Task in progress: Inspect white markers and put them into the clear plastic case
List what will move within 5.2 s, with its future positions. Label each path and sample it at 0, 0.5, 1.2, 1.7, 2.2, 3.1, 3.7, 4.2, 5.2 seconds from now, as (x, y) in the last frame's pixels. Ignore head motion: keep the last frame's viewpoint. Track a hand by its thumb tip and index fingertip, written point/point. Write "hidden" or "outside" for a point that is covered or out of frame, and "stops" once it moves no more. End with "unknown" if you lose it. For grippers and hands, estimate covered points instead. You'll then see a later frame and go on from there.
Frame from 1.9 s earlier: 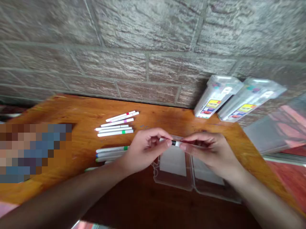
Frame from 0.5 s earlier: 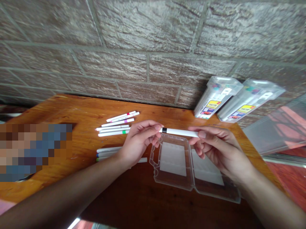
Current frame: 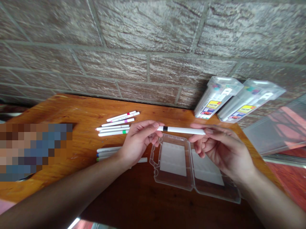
white marker with black band: (179, 130) (181, 129) (182, 129) (183, 129) (183, 130) (180, 134) (182, 142) (184, 146) (184, 145)
left hand: (162, 124)/(164, 125) (164, 125)/(166, 127) (163, 130)/(172, 123) (165, 132)/(174, 124) (166, 130)/(172, 126) (172, 135)/(168, 134) (175, 143)/(172, 142) (174, 148)/(174, 147) (174, 146)/(176, 144)
right hand: (203, 131)/(193, 124) (200, 130)/(195, 123) (200, 125)/(195, 123) (201, 125)/(196, 123) (203, 126)/(197, 126) (194, 133)/(192, 134) (182, 144)/(183, 142) (178, 149)/(180, 150) (179, 147)/(181, 149)

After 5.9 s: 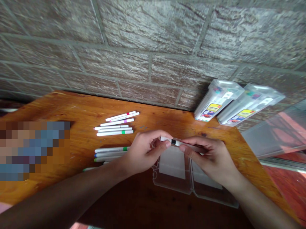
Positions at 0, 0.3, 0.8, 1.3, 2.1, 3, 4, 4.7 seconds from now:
white marker with black band: (182, 144) (181, 144) (180, 143) (180, 142) (180, 141) (179, 137) (180, 136) (180, 135)
left hand: (172, 143)/(172, 143) (171, 141)/(172, 142) (170, 139)/(170, 141) (169, 138)/(170, 139) (169, 135)/(168, 138) (168, 131)/(165, 136) (168, 130)/(165, 136) (163, 127)/(166, 131)
right hand: (180, 148)/(177, 146) (181, 148)/(177, 143) (184, 143)/(179, 140) (187, 142)/(180, 138) (190, 141)/(182, 137) (198, 139)/(188, 134) (204, 139)/(192, 132) (203, 136)/(193, 131)

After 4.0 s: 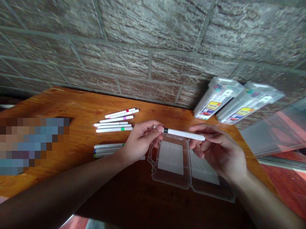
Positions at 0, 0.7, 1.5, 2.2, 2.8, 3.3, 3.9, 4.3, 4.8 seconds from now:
white marker with black band: (179, 133) (179, 132) (179, 132) (184, 133) (184, 133) (184, 134) (185, 135) stops
left hand: (168, 127)/(164, 133) (162, 124)/(165, 128) (162, 124)/(167, 127) (167, 136)/(177, 129) (169, 133)/(175, 130) (171, 136)/(176, 131) (173, 144)/(180, 132) stops
right hand: (203, 135)/(191, 129) (202, 133)/(193, 128) (200, 131)/(192, 128) (201, 128)/(195, 126) stops

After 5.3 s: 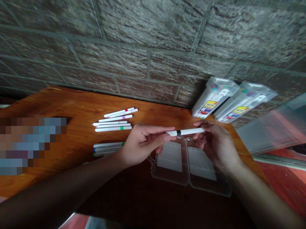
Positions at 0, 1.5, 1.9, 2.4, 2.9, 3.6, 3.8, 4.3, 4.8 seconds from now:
white marker with black band: (185, 132) (182, 132) (181, 134) (178, 140) (180, 145) (179, 143) (179, 140) (175, 133) (174, 130)
left hand: (171, 138)/(177, 128) (173, 134)/(171, 130) (173, 136)/(168, 135) (172, 140)/(170, 139) (171, 145)/(172, 146) (171, 141)/(171, 140) (170, 136)/(171, 136) (166, 126)/(166, 129) (161, 123)/(163, 125)
right hand: (200, 126)/(194, 125) (196, 127)/(192, 128) (186, 134)/(186, 133) (178, 142)/(179, 140) (173, 147)/(176, 146) (175, 143)/(175, 145) (176, 143)/(177, 140) (185, 135)/(181, 131) (192, 134)/(183, 127)

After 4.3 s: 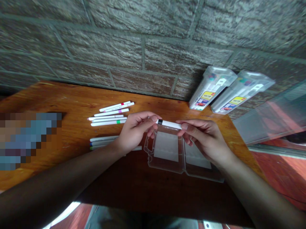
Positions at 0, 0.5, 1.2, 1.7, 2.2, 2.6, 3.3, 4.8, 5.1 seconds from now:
white marker with black band: (171, 125) (170, 121) (170, 120) (174, 118) (175, 118) (176, 120) (178, 121) (177, 124) (175, 125)
left hand: (161, 118)/(162, 121) (157, 115)/(159, 117) (156, 114)/(159, 116) (157, 112)/(161, 113) (158, 115)/(164, 113) (162, 117)/(165, 115) (161, 121)/(168, 116) (165, 124)/(168, 121) (166, 126)/(166, 123)
right hand: (181, 125)/(176, 122) (187, 125)/(179, 118) (192, 123)/(180, 116) (195, 117)/(185, 114) (195, 116)/(185, 114) (188, 118)/(185, 116) (187, 118)/(185, 117) (185, 122)/(183, 120) (181, 126)/(180, 121)

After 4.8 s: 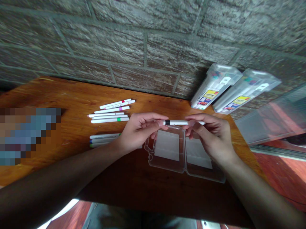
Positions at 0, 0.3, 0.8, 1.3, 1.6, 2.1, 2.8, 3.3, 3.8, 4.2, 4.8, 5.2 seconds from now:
white marker with black band: (179, 123) (177, 124) (176, 129) (178, 132) (178, 133) (178, 132) (177, 131) (174, 128) (173, 126) (172, 124) (171, 121) (171, 121)
left hand: (167, 123)/(169, 120) (168, 124)/(168, 122) (169, 131)/(168, 128) (170, 135)/(171, 132) (170, 135)/(172, 132) (169, 134)/(171, 131) (168, 131)/(169, 129) (167, 125)/(167, 125) (166, 122)/(165, 121) (162, 118)/(163, 118) (160, 117)/(161, 116) (159, 117)/(160, 116)
right hand: (188, 121)/(186, 119) (184, 125)/(183, 120) (174, 132)/(177, 129) (172, 134)/(178, 135) (173, 135)/(178, 137) (174, 134)/(177, 134) (175, 133)/(176, 133) (176, 131)/(176, 130) (179, 128)/(177, 127) (182, 125)/(179, 123) (189, 123)/(183, 119) (193, 125)/(189, 124)

